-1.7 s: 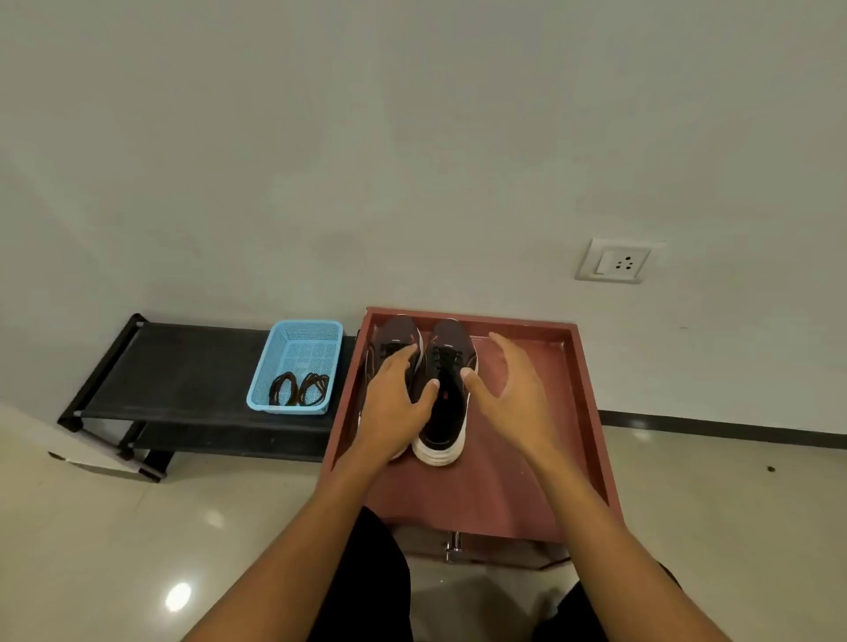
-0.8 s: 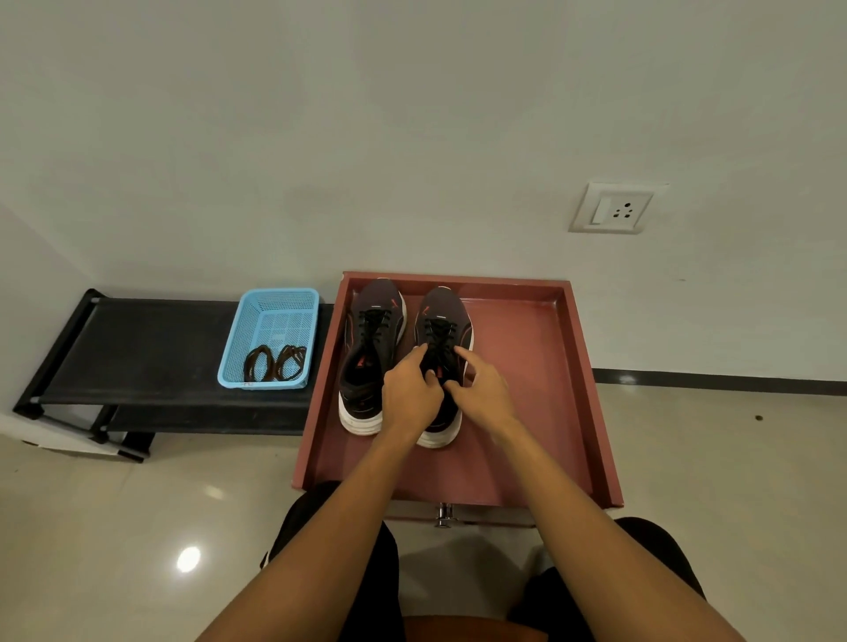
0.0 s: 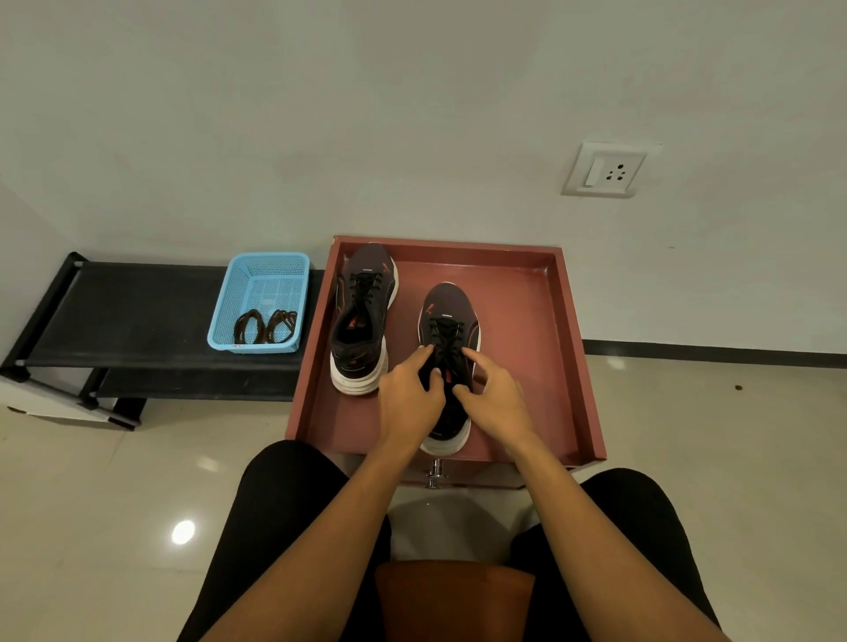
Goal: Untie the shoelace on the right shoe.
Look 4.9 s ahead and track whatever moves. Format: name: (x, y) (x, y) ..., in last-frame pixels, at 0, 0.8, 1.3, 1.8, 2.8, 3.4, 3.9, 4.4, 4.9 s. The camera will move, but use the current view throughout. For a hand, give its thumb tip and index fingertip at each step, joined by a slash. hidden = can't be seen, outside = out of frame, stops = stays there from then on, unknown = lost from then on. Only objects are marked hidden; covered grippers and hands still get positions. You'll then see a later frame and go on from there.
left hand: (435, 370)/(433, 344) (455, 361)/(439, 330) (452, 365)/(442, 330) (449, 364)/(436, 329) (406, 324)/(404, 323) (439, 353)/(435, 330) (445, 349)/(442, 344) (433, 349)/(436, 345) (433, 341)/(435, 350)
right hand: (458, 388)/(464, 348) (452, 354)/(435, 340) (447, 343)/(444, 335) (458, 315)/(458, 307) (506, 293)/(506, 292) (472, 332)/(469, 317) (448, 357)/(450, 353) (462, 349)/(462, 348) (468, 341)/(463, 330)

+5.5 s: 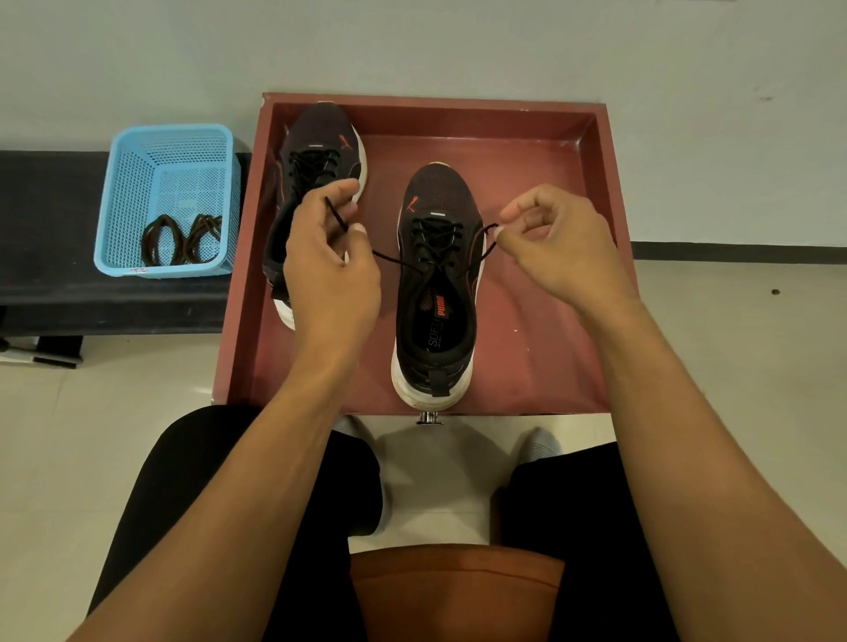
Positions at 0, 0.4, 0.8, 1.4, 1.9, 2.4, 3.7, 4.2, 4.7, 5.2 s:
left hand: (354, 231)/(353, 189) (410, 214)/(419, 188) (442, 282)/(446, 252) (418, 248)/(410, 254) (454, 282)/(450, 267) (366, 231)/(365, 232) (469, 287)/(458, 276) (361, 213)/(356, 210) (443, 271)/(415, 277) (419, 265)/(414, 272)
right hand: (500, 229)/(501, 219) (441, 273)/(470, 277) (457, 280)/(469, 286) (468, 272)/(481, 278) (468, 274)/(481, 281) (463, 274)/(482, 282) (464, 274)/(481, 282) (464, 277)/(482, 283) (444, 279)/(443, 253) (473, 242)/(479, 239)

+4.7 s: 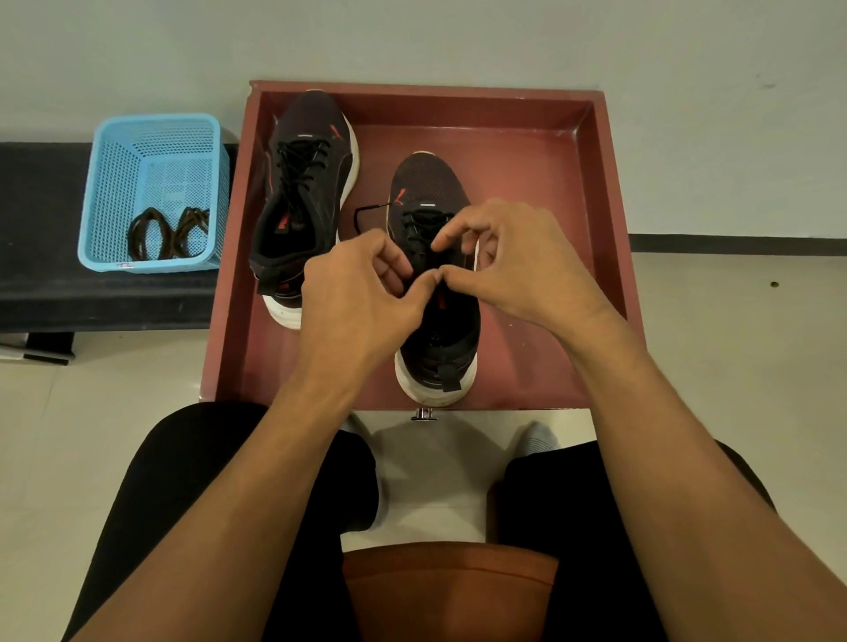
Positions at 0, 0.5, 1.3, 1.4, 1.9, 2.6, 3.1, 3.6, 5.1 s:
left hand: (435, 265)/(407, 271) (411, 259)/(406, 265) (414, 258)/(408, 268) (412, 258)/(406, 267) (417, 261)/(409, 278) (425, 267)/(408, 264) (449, 260)/(441, 244) (438, 243)/(437, 220) (381, 209)/(367, 204)
right hand: (437, 273)/(436, 246) (466, 234)/(472, 232) (472, 225)/(476, 222) (482, 219)/(485, 218) (443, 255)/(448, 249) (450, 240)/(478, 245) (463, 261)/(467, 261) (466, 261)/(472, 263) (466, 268)/(472, 269)

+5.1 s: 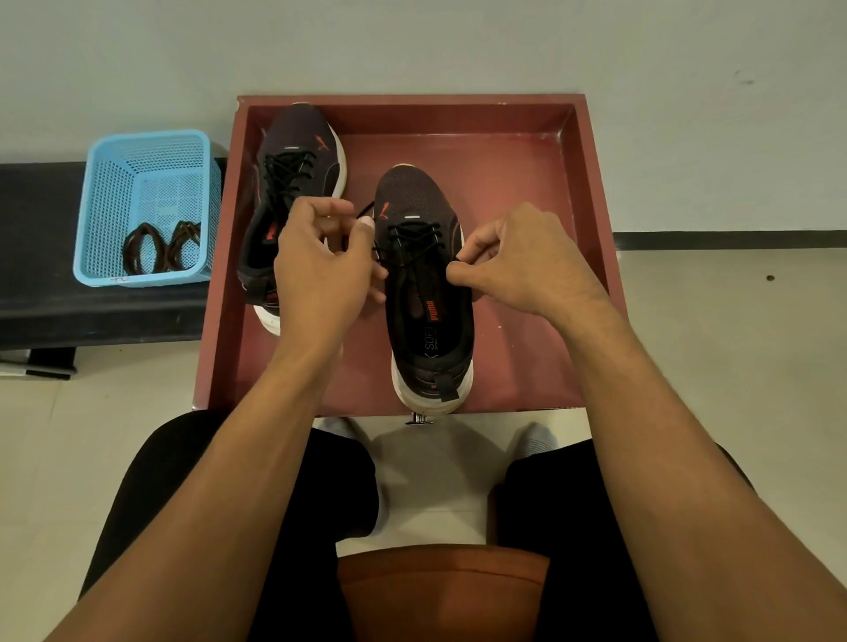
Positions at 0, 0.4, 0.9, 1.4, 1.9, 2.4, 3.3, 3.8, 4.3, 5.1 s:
black shoelace: (412, 240) (413, 240) (397, 241) (409, 234) (410, 237) (417, 236) (430, 247) (430, 247) (435, 245) (415, 246)
left hand: (362, 217)/(349, 212) (416, 259)/(386, 271) (397, 260)/(392, 274) (390, 258)/(387, 272) (391, 259)/(388, 271) (391, 264)/(386, 275) (435, 263)/(436, 236) (417, 245)/(411, 244) (440, 265)/(437, 241) (400, 239)/(394, 209)
right hand: (449, 271)/(455, 273) (434, 262)/(434, 239) (404, 260)/(408, 251) (431, 236)/(426, 209) (431, 241)/(435, 233) (540, 188)/(539, 191) (440, 272)/(460, 277) (447, 267)/(457, 269) stops

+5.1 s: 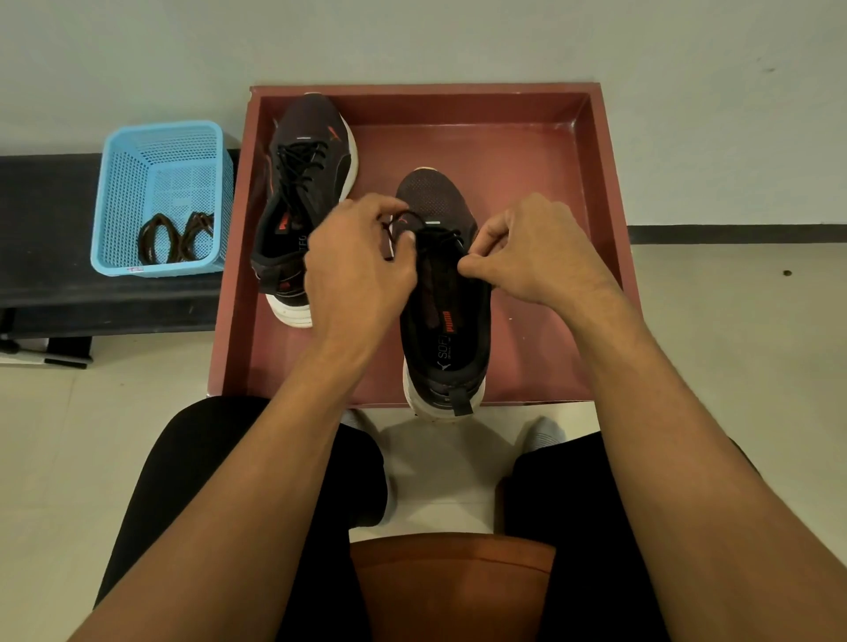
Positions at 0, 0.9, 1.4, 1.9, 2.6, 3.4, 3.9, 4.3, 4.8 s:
left hand: (413, 229)/(407, 199) (414, 224)/(409, 227) (403, 227)/(401, 202) (459, 255)/(453, 233) (396, 212)/(355, 162) (420, 253)/(407, 266) stops
right hand: (459, 261)/(468, 263) (457, 261)/(466, 263) (460, 262)/(470, 263) (457, 262)/(467, 263) (458, 266)/(470, 268) (439, 237)/(439, 239) (418, 254)/(420, 250) (493, 220)/(492, 212) (437, 236)/(440, 232)

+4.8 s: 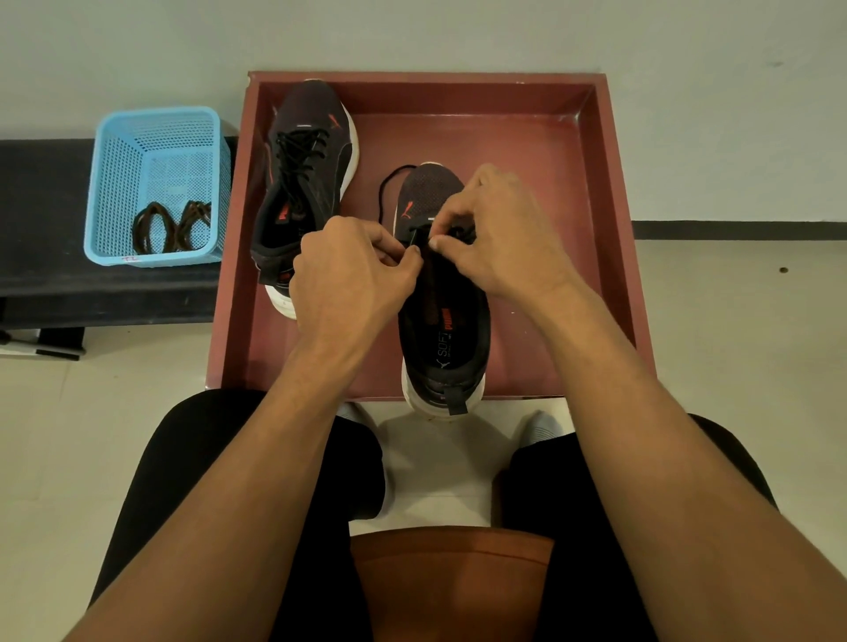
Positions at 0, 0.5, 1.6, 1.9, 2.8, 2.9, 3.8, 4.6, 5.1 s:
black shoelace: (427, 234) (450, 233) (431, 233) (431, 230) (455, 235) (452, 234) (450, 228) (429, 228) (459, 226)
left hand: (420, 241)/(409, 255) (416, 244)/(406, 256) (398, 222)/(398, 220) (425, 223)/(431, 193) (453, 240)/(452, 220) (461, 249)/(458, 222) (454, 250)/(457, 222) (370, 197)/(374, 196) (462, 249)/(469, 222)
right hand: (441, 228)/(444, 224) (575, 176)/(571, 177) (466, 248)/(473, 252) (466, 249)/(474, 253) (468, 249)/(476, 255) (464, 249)/(474, 255) (466, 252)/(475, 258) stops

